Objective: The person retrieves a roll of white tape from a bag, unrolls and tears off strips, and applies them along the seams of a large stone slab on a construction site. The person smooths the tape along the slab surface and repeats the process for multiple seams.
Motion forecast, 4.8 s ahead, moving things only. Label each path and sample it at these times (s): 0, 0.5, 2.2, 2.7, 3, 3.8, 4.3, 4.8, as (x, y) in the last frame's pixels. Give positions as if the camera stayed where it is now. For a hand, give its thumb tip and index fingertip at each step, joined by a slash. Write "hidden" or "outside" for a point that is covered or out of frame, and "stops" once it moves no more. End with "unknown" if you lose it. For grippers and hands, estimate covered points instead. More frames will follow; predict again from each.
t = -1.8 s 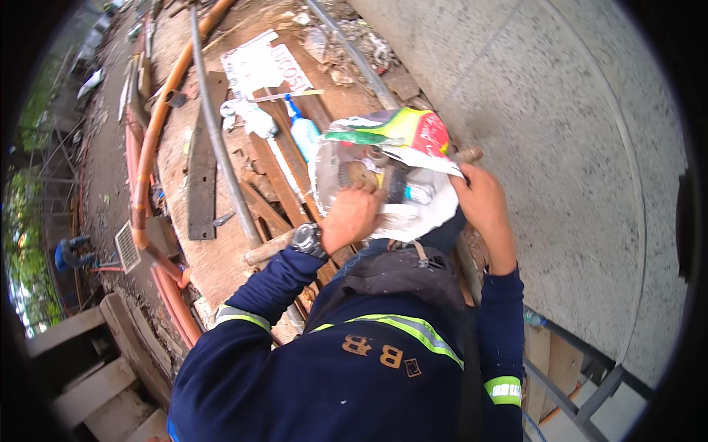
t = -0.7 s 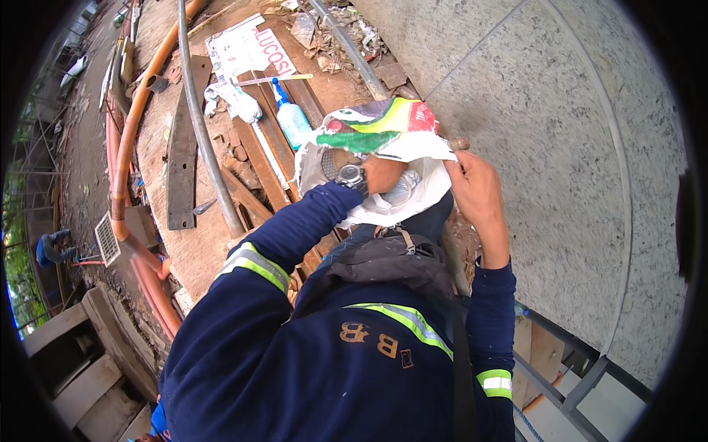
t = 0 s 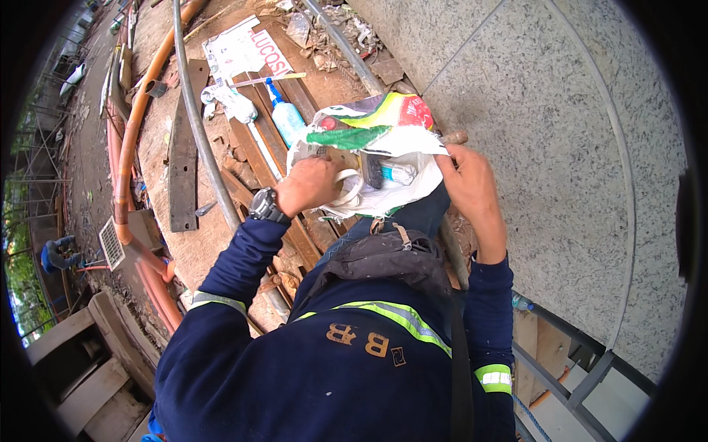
white plastic sack with red, yellow and green print: (373, 151) (377, 147) (391, 131) (397, 126) (393, 127) (389, 137) (391, 136) (402, 133)
roll of white tape: (346, 188) hidden hidden hidden (358, 163) stops
left hand: (339, 187)/(338, 168) (403, 170)/(405, 156) (435, 110)/(442, 107) (415, 85)/(425, 87) (411, 87)/(418, 90) (406, 126)/(404, 119) (409, 127)/(406, 119) (420, 126)/(422, 117)
right hand: (439, 151)/(441, 155) (454, 155)/(456, 162) (455, 137)/(462, 147) (457, 123)/(464, 134) (450, 127)/(457, 137) (447, 133)/(454, 142) (445, 129)/(450, 139) (449, 136)/(455, 146)

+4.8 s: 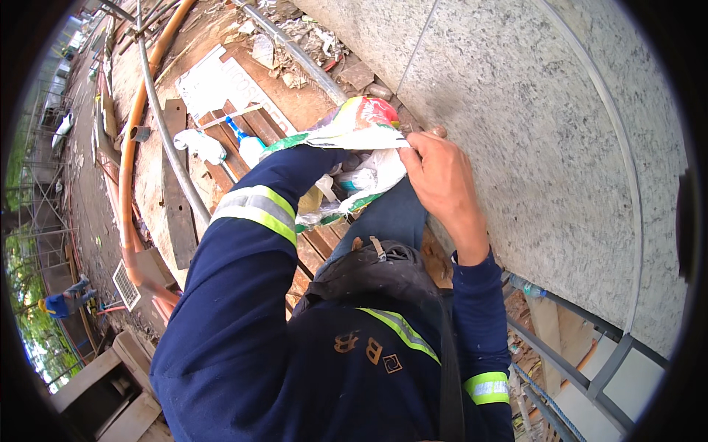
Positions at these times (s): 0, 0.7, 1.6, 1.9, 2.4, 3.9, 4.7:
white plastic sack with red, yellow and green print: (354, 152) (327, 174) (359, 190) (319, 170) (327, 167) (330, 175) (361, 177)
roll of white tape: (325, 191) (325, 191) (325, 191) (325, 191) (325, 191) (270, 188) outside
left hand: (388, 132)/(390, 122) (376, 208)/(383, 188) (356, 175)/(360, 156) (249, 155)/(235, 136) (277, 171)/(276, 173) (274, 192)/(276, 180) outside
right hand: (404, 146)/(415, 154) (433, 201)/(437, 195) (462, 295)/(471, 288) (457, 289)/(464, 280) (461, 275)/(466, 265) (477, 253)/(481, 234) (477, 215)/(493, 168)

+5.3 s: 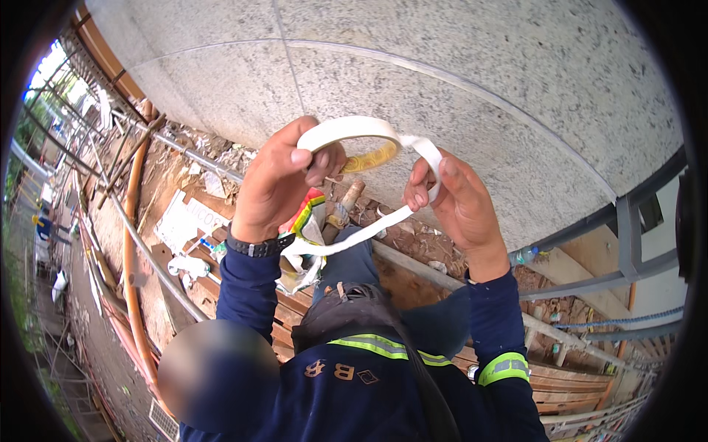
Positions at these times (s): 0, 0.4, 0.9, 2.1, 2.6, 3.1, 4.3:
roll of white tape: (350, 144) (363, 154) (366, 161) (265, 140) (242, 125) (229, 124) (329, 150)
left hand: (299, 145)/(316, 159) (312, 138)/(307, 168) (322, 148)/(316, 174) (222, 126)/(226, 151) (206, 121)/(217, 133) (196, 122)/(206, 131) (271, 124)/(288, 150)
right hand: (445, 160)/(415, 181) (454, 180)/(456, 186) (455, 182)/(445, 180) (492, 203)/(489, 207) (494, 213)/(489, 220) (513, 205)/(508, 209) (373, 228)/(363, 206)

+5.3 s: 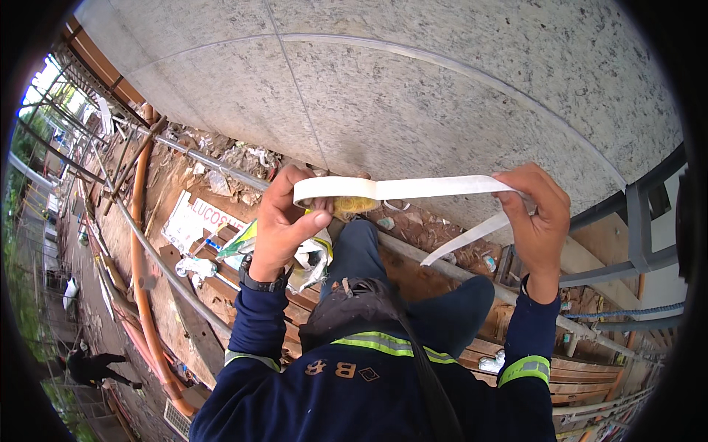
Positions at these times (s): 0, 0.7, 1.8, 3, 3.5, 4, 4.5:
roll of white tape: (336, 194) (347, 184) (366, 197) (372, 211) (374, 197) (374, 218) (380, 230)
left hand: (323, 204)/(316, 196) (324, 163)/(339, 148) (358, 197)/(371, 168) (367, 199)/(384, 183) (378, 208)/(380, 201) (379, 213)/(391, 217) (370, 224)/(387, 235)
right hand: (497, 190)/(497, 176) (370, 235)/(386, 190) (415, 183)/(399, 164) (398, 201)/(390, 187) (398, 195)/(394, 191) (415, 183)/(409, 180) (415, 183)/(409, 180)

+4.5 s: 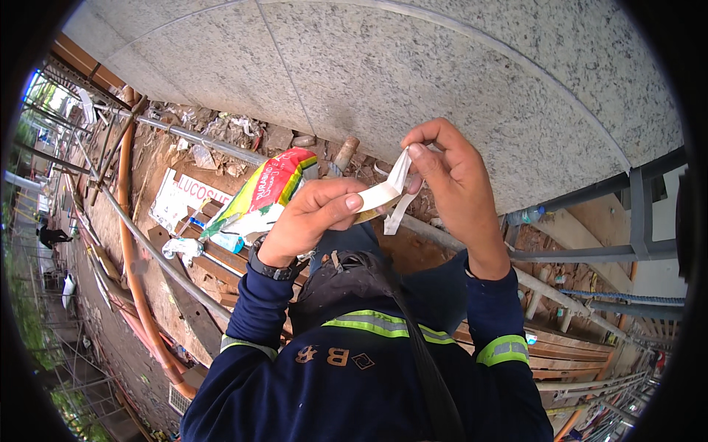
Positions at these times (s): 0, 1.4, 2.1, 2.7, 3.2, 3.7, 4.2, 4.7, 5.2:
roll of white tape: (371, 202) (372, 220) (371, 219) (371, 221) (339, 199) (355, 212) (351, 205) (342, 200) (399, 231)
left hand: (360, 196)/(379, 207) (377, 231)/(387, 213) (359, 241)/(369, 232) (339, 253)/(345, 252) (344, 215)/(330, 217) (335, 223)/(313, 219) (333, 215)/(313, 211) (332, 210)/(318, 207) (402, 208)/(410, 210)
right hand: (411, 148)/(404, 145) (449, 144)/(436, 143) (480, 139)/(467, 134) (508, 131)/(496, 121) (522, 148)/(513, 142) (420, 211)/(385, 194) (402, 212)/(410, 220) (423, 209)/(415, 212) (413, 207)/(415, 205)

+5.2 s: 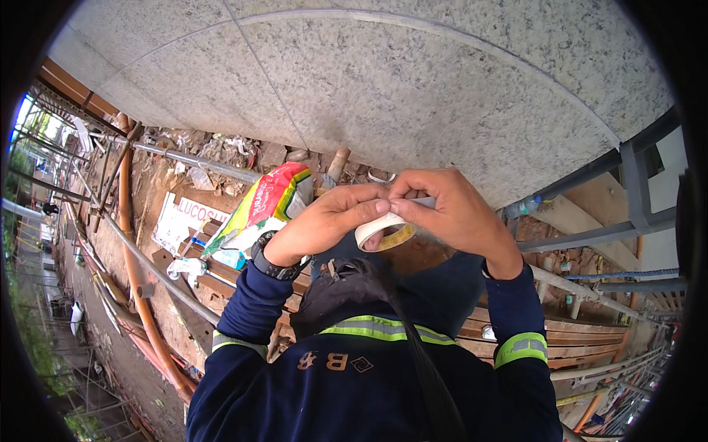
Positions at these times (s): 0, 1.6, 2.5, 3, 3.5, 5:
roll of white tape: (385, 231) (353, 190) (373, 190) (382, 184) (383, 187) (443, 178)
left hand: (385, 208)/(395, 210) (356, 166)/(368, 185) (381, 178)/(394, 182) (391, 195)/(402, 160) (395, 200)/(400, 156) (404, 212)/(425, 199)
right hand: (396, 206)/(398, 204) (456, 154)/(457, 151) (441, 173)/(440, 176) (445, 172)/(439, 162) (434, 180)/(430, 171) (464, 162)/(469, 153)

